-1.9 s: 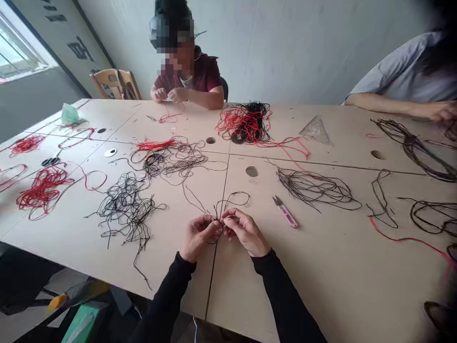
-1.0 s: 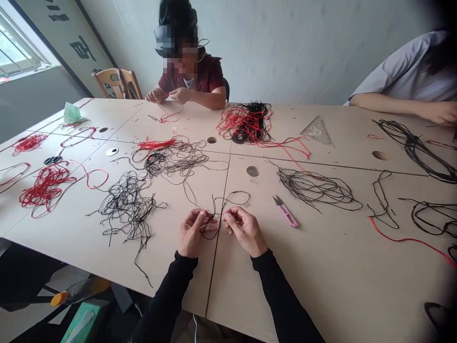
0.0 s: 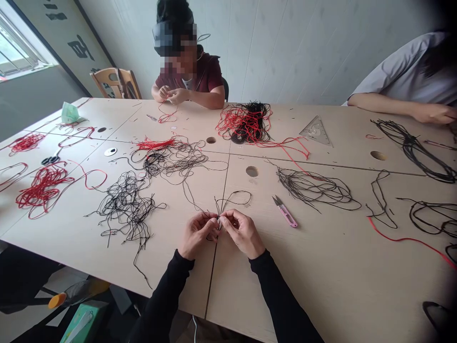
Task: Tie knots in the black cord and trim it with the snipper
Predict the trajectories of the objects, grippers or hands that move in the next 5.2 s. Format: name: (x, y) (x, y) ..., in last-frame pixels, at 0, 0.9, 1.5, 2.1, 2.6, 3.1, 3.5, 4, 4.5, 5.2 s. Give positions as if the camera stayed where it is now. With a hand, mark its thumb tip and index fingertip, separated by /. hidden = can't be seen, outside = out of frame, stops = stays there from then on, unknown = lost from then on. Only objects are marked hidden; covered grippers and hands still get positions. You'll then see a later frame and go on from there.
black knotted cord: (218, 217) (217, 217) (215, 217) (225, 215) (229, 219) (214, 209) (216, 195) (221, 198) (224, 196) (217, 196)
left hand: (219, 218)/(217, 218) (216, 215)/(210, 217) (211, 213)/(207, 215) (170, 252)/(174, 246) (131, 228)/(138, 226) (205, 205)/(212, 211) (214, 193)/(216, 199) (218, 194)/(217, 200) (219, 196)/(225, 200) (214, 190)/(218, 198)
right hand: (221, 218)/(221, 221) (221, 216)/(221, 223) (219, 216)/(220, 223) (224, 215)/(226, 219) (230, 219)/(231, 221) (217, 207)/(219, 210) (217, 196)/(219, 200) (223, 194)/(224, 201) (227, 192)/(226, 198) (220, 195)/(219, 201)

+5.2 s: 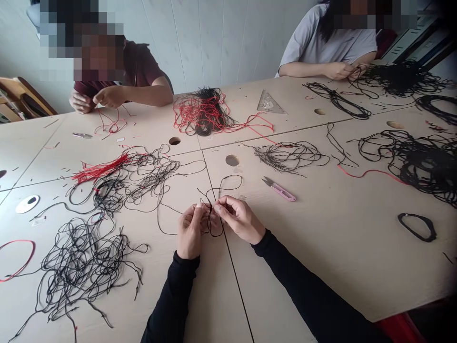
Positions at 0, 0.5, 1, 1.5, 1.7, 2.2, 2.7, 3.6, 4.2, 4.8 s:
left hand: (205, 203)/(211, 209) (208, 204)/(208, 210) (219, 211)/(218, 217) (212, 206)/(211, 214) (212, 205)/(212, 210) (214, 207)/(214, 209) (212, 207)/(211, 211) (208, 204)/(206, 208) (214, 206)/(211, 209) (216, 207)/(209, 206)
right hand: (214, 206)/(215, 212) (213, 209)/(213, 214) (215, 210)/(211, 207) (229, 195)/(228, 200) (217, 202)/(217, 206) (221, 198)/(222, 199) (216, 205)/(217, 204) (215, 206)/(215, 208) (215, 204)/(213, 205) (216, 206)/(215, 196)

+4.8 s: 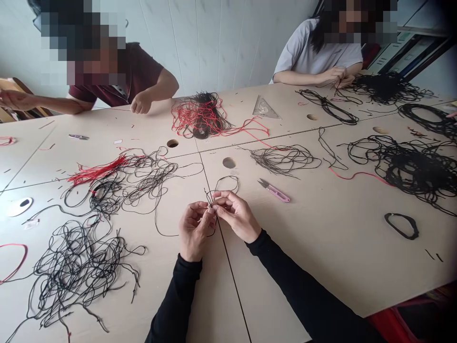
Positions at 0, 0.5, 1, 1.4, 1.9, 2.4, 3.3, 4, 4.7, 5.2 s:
black knotted cord: (211, 205) (204, 208) (197, 206) (206, 207) (214, 203) (209, 208) stops
left hand: (214, 208)/(207, 207) (201, 204)/(199, 207) (185, 204)/(185, 207) (195, 204)/(196, 207) (204, 204)/(206, 203) (210, 205)/(206, 209) (204, 204)/(207, 208) (211, 207)/(211, 212) stops
right hand: (214, 207)/(213, 197) (211, 211)/(209, 210) (217, 203)/(216, 208) (211, 208)/(209, 209) (218, 200)/(217, 204) (213, 205)/(212, 208) stops

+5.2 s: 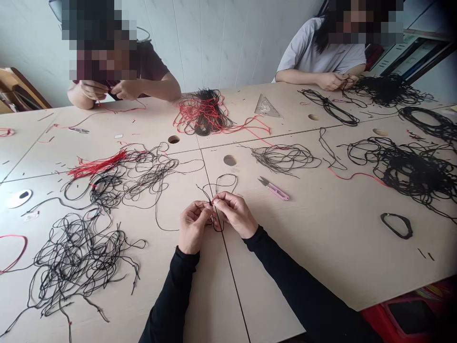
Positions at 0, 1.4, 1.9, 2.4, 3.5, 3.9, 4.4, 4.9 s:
black knotted cord: (211, 202) (208, 204) (200, 201) (202, 200) (196, 205) (199, 201) (203, 201) (203, 201)
left hand: (213, 205)/(209, 208) (206, 202)/(206, 209) (201, 199)/(201, 205) (203, 198)/(202, 205) (201, 203)/(199, 208) (198, 201)/(201, 205) (204, 201)/(206, 204) (202, 200)/(205, 205)
right hand: (214, 200)/(213, 206) (210, 204)/(209, 209) (222, 195)/(219, 197) (236, 176)/(236, 174) (169, 193)/(153, 189) (207, 199)/(207, 196) (208, 201)/(208, 202) (208, 203)/(208, 206)

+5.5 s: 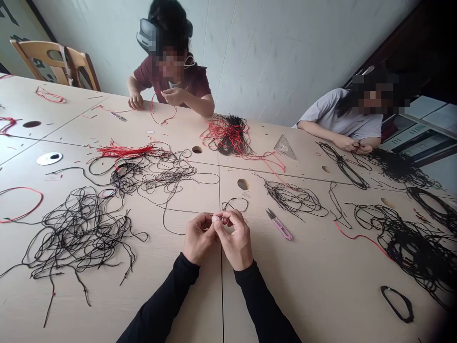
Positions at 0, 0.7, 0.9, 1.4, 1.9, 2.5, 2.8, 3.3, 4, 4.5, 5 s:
left hand: (224, 218)/(221, 223) (222, 216)/(218, 220) (219, 216)/(215, 219) (217, 214)/(211, 220) (215, 216)/(209, 221) (214, 217)/(207, 223) (215, 217)/(208, 223) (216, 214)/(210, 220) (215, 213)/(211, 217) (219, 217)/(215, 215) (217, 213)/(214, 217)
right hand: (217, 217)/(216, 218) (223, 212)/(223, 216) (224, 210)/(220, 216) (221, 215)/(216, 216) (219, 217)/(214, 215) (216, 219)/(212, 218) (218, 217)/(214, 219) (222, 212)/(218, 218) (219, 215)/(216, 218) stops

